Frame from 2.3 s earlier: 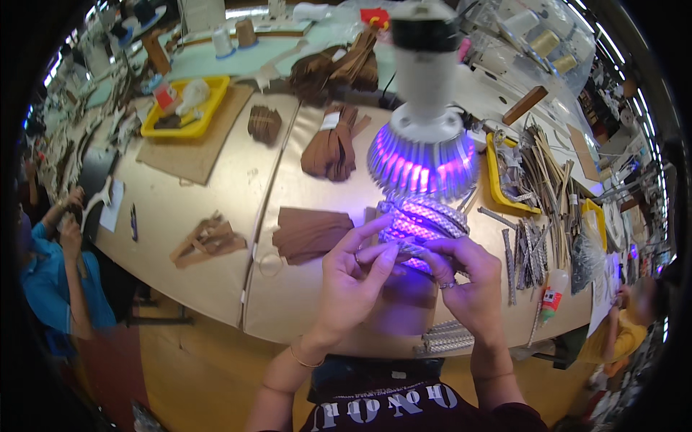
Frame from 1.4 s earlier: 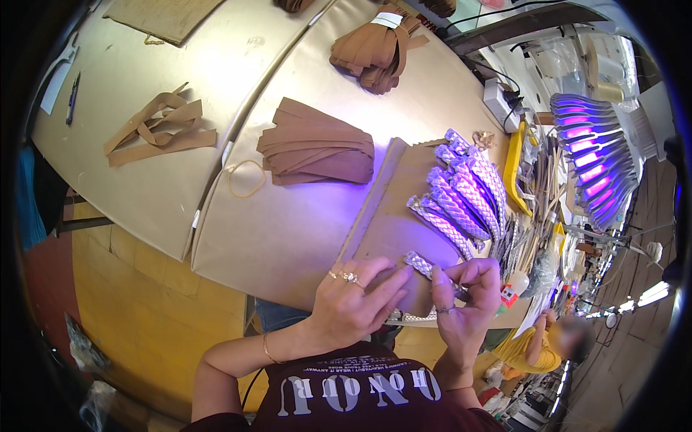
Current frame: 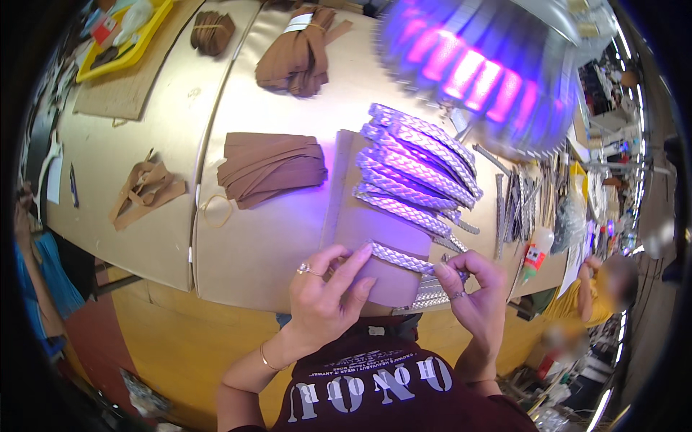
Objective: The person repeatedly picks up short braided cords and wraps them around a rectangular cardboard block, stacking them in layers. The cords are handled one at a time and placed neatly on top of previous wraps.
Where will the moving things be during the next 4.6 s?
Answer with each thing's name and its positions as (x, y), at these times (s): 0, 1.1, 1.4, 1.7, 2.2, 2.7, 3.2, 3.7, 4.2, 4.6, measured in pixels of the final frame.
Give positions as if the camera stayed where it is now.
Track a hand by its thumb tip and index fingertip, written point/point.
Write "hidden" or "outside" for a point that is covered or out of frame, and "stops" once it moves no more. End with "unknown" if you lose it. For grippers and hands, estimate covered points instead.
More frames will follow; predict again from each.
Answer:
silver braided cord: (402, 259) (387, 257) (387, 256) (382, 256) (369, 250) (425, 147) hidden hidden hidden hidden
brown backing strip: (402, 254) (393, 253) (393, 251) (388, 252) (374, 246) (426, 152) hidden hidden hidden hidden
brown backing strip: hidden hidden hidden hidden hidden hidden (285, 142) (399, 294) (419, 261) (406, 261)
left hand: (371, 276)/(368, 246) (387, 303)/(385, 265) (393, 303)/(387, 262) (393, 306)/(386, 265) (390, 302)/(381, 266) (277, 214)/(271, 199) (285, 147)/(284, 142) (338, 275)/(349, 279) (358, 282)/(350, 247) (358, 291)/(339, 240)
right hand: (435, 266)/(447, 272) (425, 265)/(424, 275) (419, 258)/(418, 264) (412, 257)/(410, 263) (400, 250)/(402, 256) (475, 178)/(479, 197) (489, 208)/(492, 219) (368, 296)/(373, 277) (433, 250)/(424, 258) (412, 248)/(406, 253)

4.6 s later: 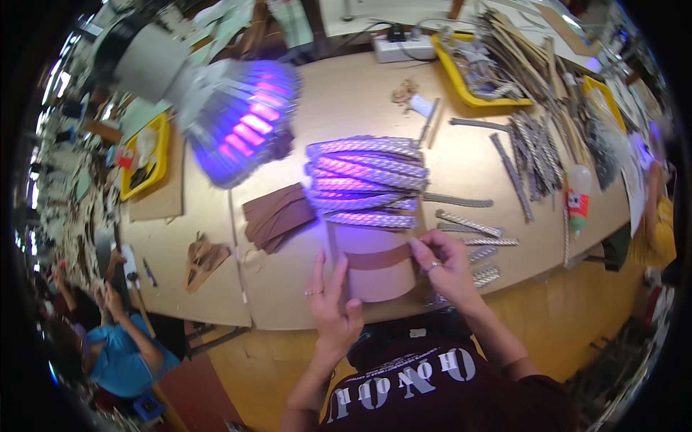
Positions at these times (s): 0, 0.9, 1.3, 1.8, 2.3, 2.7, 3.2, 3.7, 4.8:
silver braided cord: (463, 229) (463, 229) (483, 218) (463, 236) (453, 222) (363, 192) (351, 193) (372, 183) (380, 262)
silver braided cord: (468, 222) (462, 219) (476, 204) (496, 207) (452, 212) stops
left hand: (358, 295)/(340, 257) (394, 336)/(386, 337) (459, 295)/(445, 257) (457, 228)/(454, 205) (433, 231)/(399, 174) (302, 198)/(286, 162) (297, 205)/(286, 173) (326, 191)/(315, 157) (389, 291)/(372, 266)
right hand: (410, 245)/(412, 251) (473, 229)/(480, 222) (484, 218)/(484, 215) (507, 208)/(487, 216) (470, 239)/(475, 214) (416, 234)/(444, 139) (399, 224)/(416, 147) (409, 200)/(409, 176) (379, 257)/(392, 232)

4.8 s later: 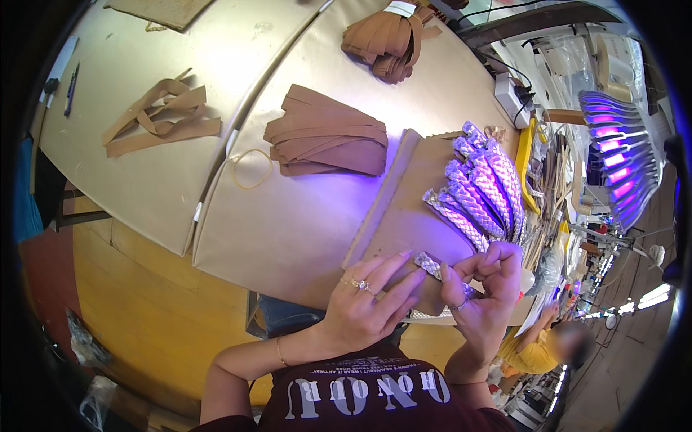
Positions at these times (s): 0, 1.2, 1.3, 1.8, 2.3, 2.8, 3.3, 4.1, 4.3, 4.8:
brown backing strip: (435, 283) (435, 283) (435, 283) (435, 283) (435, 283) (428, 267) (440, 271) (415, 260) (448, 238) hidden
silver braided cord: (446, 276) (447, 281) (441, 280) (420, 269) (402, 256) (397, 265) (406, 266) (389, 255) (433, 224) (440, 213)
left hand: (408, 298)/(420, 270) (404, 298)/(415, 266) (398, 297)/(411, 265) (386, 285)/(397, 255) (383, 289)/(390, 253) (401, 319)/(411, 278) (417, 314)/(413, 275) (398, 311)/(416, 281) (406, 318)/(421, 297) (345, 156)/(343, 141)
right hand: (442, 269)/(479, 259) (445, 281)/(468, 277) (464, 290)/(476, 296) (457, 278)/(456, 285) (444, 268)/(439, 279) (442, 281)/(442, 288) (460, 278)/(457, 280) (431, 270)/(427, 273) (471, 262)/(464, 265) (476, 249)/(470, 266)

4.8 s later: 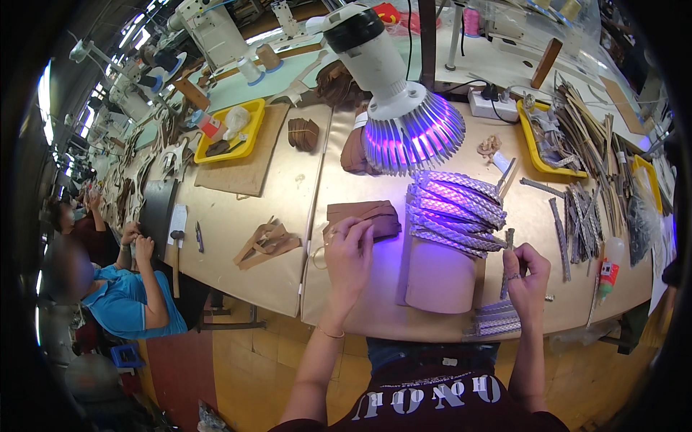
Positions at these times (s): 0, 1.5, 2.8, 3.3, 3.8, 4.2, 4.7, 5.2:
brown backing strip: (359, 221) (450, 278) (450, 269) stops
brown backing strip: hidden hidden (364, 210) (358, 208) (442, 294) (453, 293) (448, 292) (447, 292)
left hand: (371, 231)/(367, 223) (431, 298)/(431, 276) (371, 215)/(368, 214) (354, 211)/(353, 207) (434, 315)/(433, 297) (437, 338)/(423, 305) (434, 335)/(419, 299) (433, 344)/(420, 320)
right hand: (502, 250)/(511, 268) (485, 275)/(479, 279) (484, 268)/(491, 266) (471, 272)/(480, 265) (460, 298)/(458, 293) (487, 292)/(481, 291) (472, 293)/(468, 290) (522, 291)/(528, 284)

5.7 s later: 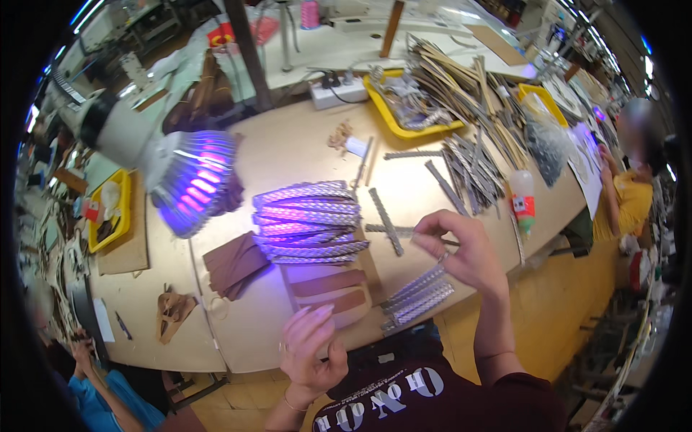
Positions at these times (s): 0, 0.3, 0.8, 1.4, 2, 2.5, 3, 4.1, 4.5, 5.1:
silver braided cord: (430, 238) (302, 270) (281, 223) (290, 225) (331, 270) (330, 283) (327, 282) (328, 282) (340, 279) (334, 284)
left hand: (341, 340)/(329, 324) (280, 280)/(259, 249) (230, 242)/(222, 224) (240, 252)/(226, 228) (303, 290)/(289, 257) (325, 309)/(316, 295) (331, 308)/(318, 293) (328, 308)/(311, 284) (321, 308)/(307, 286) (309, 315)/(300, 291)
right hand: (417, 240)/(422, 232) (328, 282)/(323, 262) (325, 242)/(315, 195) (332, 219)/(323, 193) (351, 275)/(338, 242) (328, 283)/(322, 262) (326, 280)/(322, 259) (324, 283)/(329, 263) (366, 267)/(391, 264) (352, 275)/(372, 276)

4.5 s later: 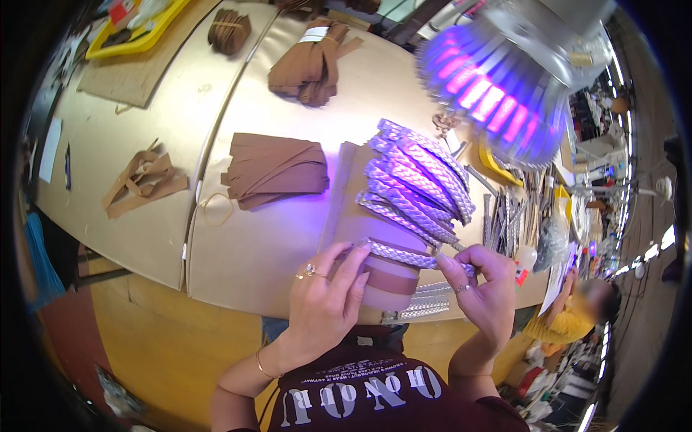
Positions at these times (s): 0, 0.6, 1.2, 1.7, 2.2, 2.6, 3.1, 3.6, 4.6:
brown backing strip: (400, 251) (400, 251) (395, 256) (388, 256) (397, 268) hidden hidden hidden hidden
brown backing strip: (390, 282) (390, 282) (390, 282) (390, 282) (390, 282) (385, 280) (390, 268) (391, 252) (391, 252)
silver braided cord: (404, 256) (376, 254) (372, 259) (365, 260) (376, 260) (402, 217) hidden hidden hidden
silver braided cord: hidden hidden hidden hidden hidden hidden (466, 290) (424, 290) (463, 213)
left hand: (363, 275)/(366, 244) (343, 275)/(353, 246) (383, 312)/(386, 263) (383, 312)/(387, 267) (351, 325)/(328, 295) (345, 274)/(342, 256) (320, 248)/(319, 243) (299, 257)/(300, 244) (384, 197)/(382, 158)
right hand: (441, 260)/(457, 268) (413, 258)/(418, 265) (414, 269)/(417, 274) (410, 264)/(406, 267) (450, 261)/(440, 264) (459, 237)/(461, 240) (406, 281)/(417, 266) (422, 293)/(428, 285) (446, 223)/(449, 208)

